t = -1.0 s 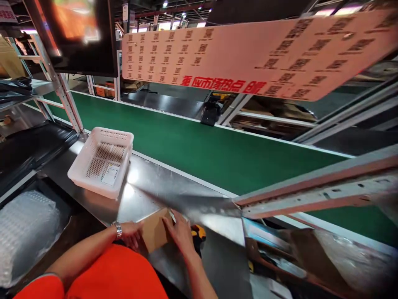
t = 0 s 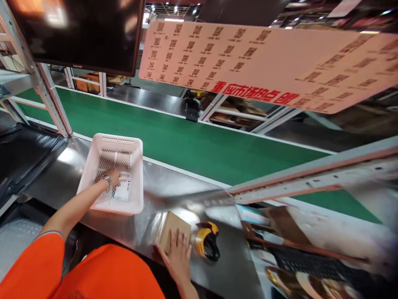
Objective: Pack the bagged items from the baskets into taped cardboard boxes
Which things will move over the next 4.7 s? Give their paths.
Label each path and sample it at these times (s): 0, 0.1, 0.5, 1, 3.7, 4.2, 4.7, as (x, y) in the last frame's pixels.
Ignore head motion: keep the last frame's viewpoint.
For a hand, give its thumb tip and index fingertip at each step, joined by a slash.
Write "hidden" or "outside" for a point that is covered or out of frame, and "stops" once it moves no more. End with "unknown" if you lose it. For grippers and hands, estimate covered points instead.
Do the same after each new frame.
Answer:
small cardboard box: (173, 233) (173, 234) (171, 232) (179, 248) (175, 239) stops
white shipping label: (123, 189) (124, 188) (145, 206) (170, 242) (177, 232) (176, 234) (176, 235)
left hand: (124, 183)/(120, 180) (127, 181)/(122, 180) (143, 199)/(137, 198) (174, 259)/(169, 258) (189, 260)/(182, 249) (188, 243)/(186, 225) outside/(177, 270)
right hand: (158, 243)/(171, 229) (159, 241)/(171, 228) (162, 220)/(157, 217) (181, 257)/(171, 256) unknown

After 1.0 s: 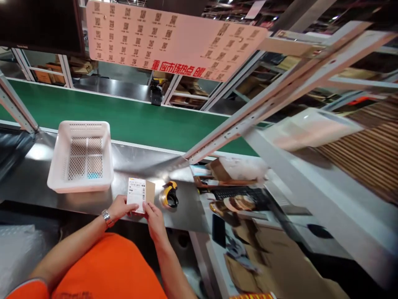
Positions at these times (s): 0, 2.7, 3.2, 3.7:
white shipping label: (136, 195) (147, 193) stops
left hand: (140, 206)/(138, 208) (156, 210)/(152, 204) (155, 199)/(154, 186) (149, 241)/(150, 221)

